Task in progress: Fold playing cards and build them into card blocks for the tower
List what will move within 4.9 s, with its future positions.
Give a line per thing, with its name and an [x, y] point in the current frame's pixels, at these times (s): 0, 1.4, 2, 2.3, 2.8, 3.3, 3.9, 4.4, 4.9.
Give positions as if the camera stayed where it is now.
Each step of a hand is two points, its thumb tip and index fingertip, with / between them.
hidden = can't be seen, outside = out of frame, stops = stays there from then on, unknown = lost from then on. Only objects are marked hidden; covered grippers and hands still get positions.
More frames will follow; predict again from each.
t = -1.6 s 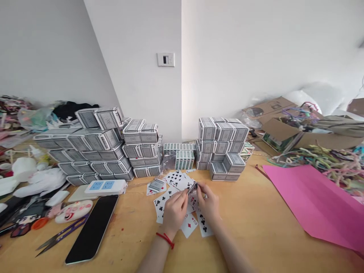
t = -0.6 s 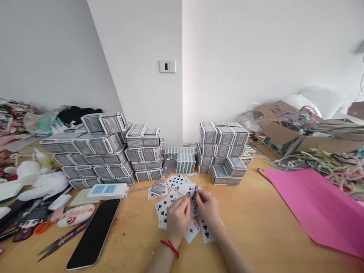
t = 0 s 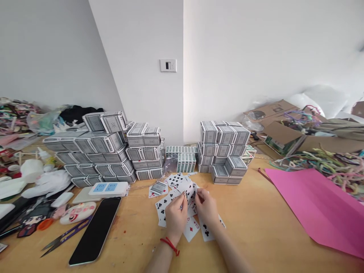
folded five of spades playing card: [191, 194] [187, 198] [184, 200] [183, 203] [184, 204] [185, 197] [189, 201] stops
left hand: [185, 198]/[189, 197] [180, 194]/[184, 199] [190, 197]/[185, 189] [188, 197]/[184, 192] [186, 193]/[184, 193] [181, 193]/[181, 188] [184, 196]/[184, 195] [183, 196]/[181, 197] [184, 198]/[181, 199]
right hand: [196, 194]/[193, 194] [193, 197]/[193, 205] [186, 200]/[196, 211] [184, 204]/[188, 212] [184, 203]/[188, 213] [190, 197]/[191, 194] [194, 193]/[194, 196] stops

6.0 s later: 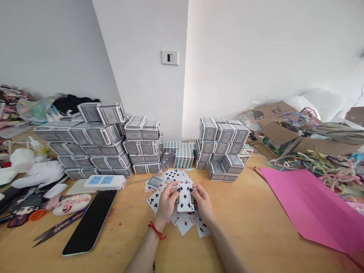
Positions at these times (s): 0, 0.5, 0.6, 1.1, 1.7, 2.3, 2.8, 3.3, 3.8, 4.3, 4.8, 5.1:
left hand: [180, 192]/[181, 185] [180, 193]/[181, 186] [179, 193]/[181, 187] [179, 193]/[180, 189] [181, 193]/[183, 191] [177, 193]/[183, 194] [179, 194]/[185, 194] [179, 195]/[185, 194] [183, 192]/[186, 187] [184, 191]/[187, 189] stops
right hand: [191, 189]/[190, 191] [191, 189]/[190, 191] [190, 190]/[191, 190] [190, 190]/[188, 190] [190, 191]/[191, 192] [191, 190]/[189, 190] [188, 190]/[189, 193] [186, 195]/[183, 198] stops

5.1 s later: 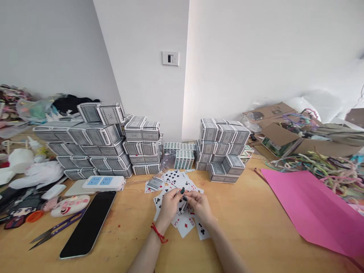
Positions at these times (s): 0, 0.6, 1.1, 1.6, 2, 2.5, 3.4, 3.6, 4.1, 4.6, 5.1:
folded five of spades playing card: [183, 202] [185, 199] [185, 199] [185, 199] [183, 200] [186, 195] [187, 190] [186, 190] [184, 192] [185, 195] [184, 203]
left hand: [184, 190]/[188, 191] [182, 193]/[185, 191] [184, 195]/[186, 193] [182, 192]/[185, 193] [181, 191]/[181, 192] [182, 189]/[183, 190] [183, 191]/[180, 197] [184, 192]/[182, 198] [181, 190]/[180, 188] [181, 190]/[180, 186] [181, 192]/[183, 191]
right hand: [185, 196]/[182, 197] [187, 192]/[184, 194] [187, 193]/[186, 195] [189, 192]/[188, 195] [189, 192]/[188, 195] [191, 190]/[194, 195] [189, 190]/[192, 194] [192, 188]/[191, 190] [191, 189]/[189, 192] [193, 188]/[194, 194] [187, 193]/[186, 196]

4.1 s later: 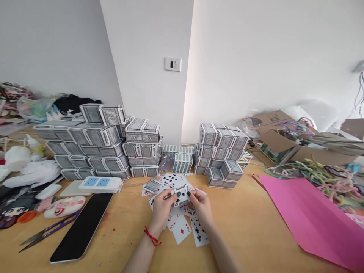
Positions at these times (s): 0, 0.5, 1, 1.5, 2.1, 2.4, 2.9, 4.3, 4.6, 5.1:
folded five of spades playing card: [181, 196] [183, 199] [181, 207] [179, 205] [183, 200] [183, 202] [183, 202] [185, 204] [184, 205] [179, 204]
left hand: [179, 194]/[178, 192] [179, 194]/[178, 190] [178, 196]/[181, 195] [175, 191]/[178, 191] [177, 196]/[178, 195] [178, 196]/[179, 195] [177, 197]/[178, 197] [178, 198]/[182, 198] [177, 198]/[183, 198] [173, 198]/[178, 198]

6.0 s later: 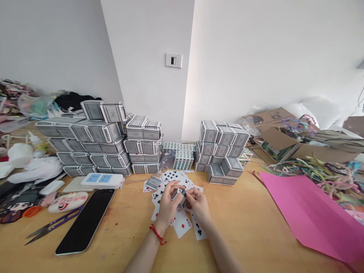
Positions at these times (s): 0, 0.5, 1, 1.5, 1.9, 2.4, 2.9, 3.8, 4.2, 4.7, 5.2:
folded five of spades playing card: [180, 196] [180, 198] [181, 199] [180, 200] [180, 198] [185, 197] [184, 199] [181, 192] [187, 193] [181, 199] [184, 200]
left hand: [181, 193]/[181, 186] [180, 189]/[182, 193] [180, 190]/[182, 194] [177, 189]/[179, 194] [176, 188]/[178, 193] [181, 193]/[184, 192] [176, 195]/[184, 192] [175, 189]/[178, 188] [180, 194]/[181, 195] [181, 192]/[182, 195] [181, 194]/[184, 192]
right hand: [185, 192]/[186, 197] [184, 195]/[184, 196] [183, 194]/[184, 200] [183, 195]/[180, 195] [184, 196]/[180, 193] [189, 191]/[188, 193] [191, 194]/[188, 193] [188, 190]/[185, 190] [192, 188]/[188, 192] [185, 194]/[182, 199] [188, 191]/[187, 197]

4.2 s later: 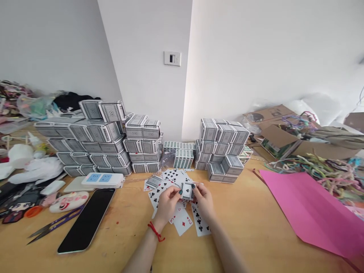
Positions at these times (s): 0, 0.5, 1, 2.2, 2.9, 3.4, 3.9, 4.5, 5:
folded five of spades playing card: [187, 191] [182, 198] [185, 199] [183, 198] [182, 200] [182, 200] [182, 201] [181, 192] [181, 198]
left hand: [181, 192]/[182, 194] [182, 191]/[182, 193] [181, 193]/[185, 191] [182, 191]/[184, 192] [182, 192]/[185, 192] [182, 191]/[186, 190] [182, 192]/[186, 191] [176, 187]/[176, 184] [180, 190]/[181, 188]
right hand: [192, 186]/[189, 190] [186, 193]/[183, 197] [188, 190]/[188, 195] [187, 190]/[183, 191] [186, 192]/[184, 196] [186, 191]/[185, 197] [185, 193]/[184, 198] [188, 189]/[185, 193] [184, 194]/[180, 193]

